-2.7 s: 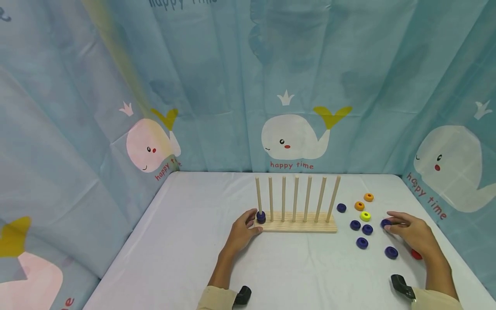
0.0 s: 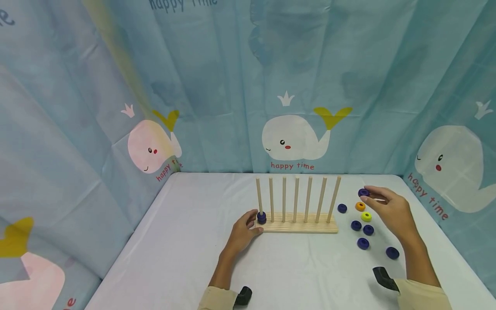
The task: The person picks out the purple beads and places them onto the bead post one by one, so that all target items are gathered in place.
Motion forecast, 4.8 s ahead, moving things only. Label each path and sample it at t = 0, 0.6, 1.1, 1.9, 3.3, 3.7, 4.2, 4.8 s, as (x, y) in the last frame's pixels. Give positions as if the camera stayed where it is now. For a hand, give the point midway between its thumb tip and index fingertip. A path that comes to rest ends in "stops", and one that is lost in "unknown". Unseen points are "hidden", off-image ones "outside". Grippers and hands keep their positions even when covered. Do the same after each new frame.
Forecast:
purple bead: (363, 193) (356, 181) (348, 172) (329, 169) (288, 174) (280, 174) (272, 174) (264, 177)
right hand: (363, 193) (355, 182) (346, 174) (326, 172) (283, 176) (275, 175) (267, 175) (259, 179)

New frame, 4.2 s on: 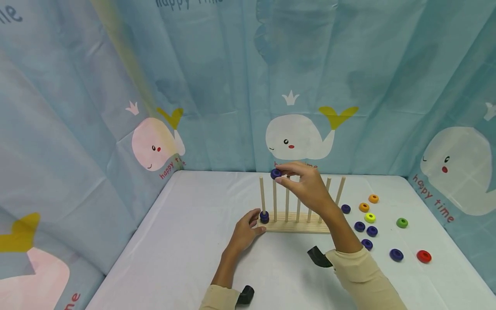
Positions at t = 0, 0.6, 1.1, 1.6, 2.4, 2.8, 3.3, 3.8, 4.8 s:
purple bead: (276, 174) (267, 176) (262, 177) (262, 175) (264, 211) stops
right hand: (272, 175) (263, 178) (257, 178) (256, 177) (265, 175) (281, 177) (302, 182) (325, 190) (361, 200)

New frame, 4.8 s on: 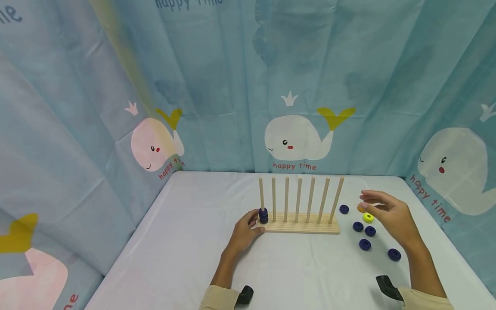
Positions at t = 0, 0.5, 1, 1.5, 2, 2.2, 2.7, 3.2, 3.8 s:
purple bead: (370, 231) (370, 231) (370, 231) (370, 231) (370, 231) (371, 231) (371, 228) (373, 223) (370, 211)
right hand: (359, 200) (366, 205) (369, 216) (368, 223) (369, 227) (369, 229) (368, 227) (370, 222) (366, 211)

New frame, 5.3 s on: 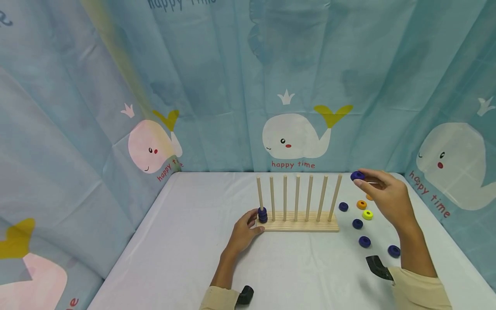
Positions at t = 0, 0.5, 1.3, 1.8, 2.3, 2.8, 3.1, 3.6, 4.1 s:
purple bead: (357, 177) (350, 171) (334, 169) (324, 168) (315, 167) (305, 167) (300, 167) (289, 168) (277, 170)
right hand: (356, 177) (348, 172) (332, 170) (322, 169) (312, 169) (303, 169) (297, 169) (284, 170) (273, 172)

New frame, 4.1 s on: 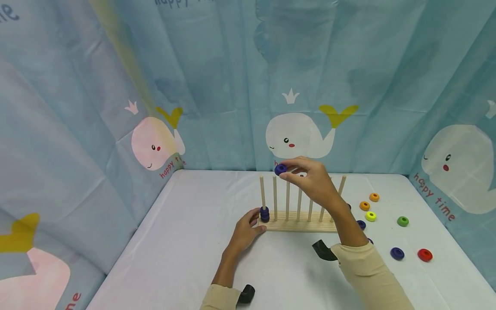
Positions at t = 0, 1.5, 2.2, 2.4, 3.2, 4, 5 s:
purple bead: (281, 170) (263, 174) (264, 207) stops
right hand: (276, 171) (258, 176) (262, 175) (266, 175) (295, 184) (333, 199) (373, 223)

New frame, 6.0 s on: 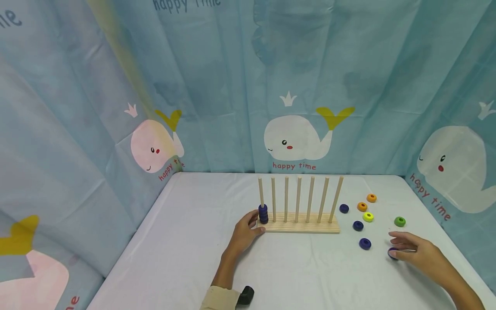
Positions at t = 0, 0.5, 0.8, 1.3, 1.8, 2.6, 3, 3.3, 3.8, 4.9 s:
purple bead: (394, 253) (394, 253) (394, 254) (390, 243) (380, 227) (367, 207) (361, 202) (354, 196) (340, 189) (308, 174)
right hand: (387, 245) (389, 253) (389, 258) (384, 246) (376, 228) (364, 209) (357, 203) (351, 198) (338, 191) (306, 176)

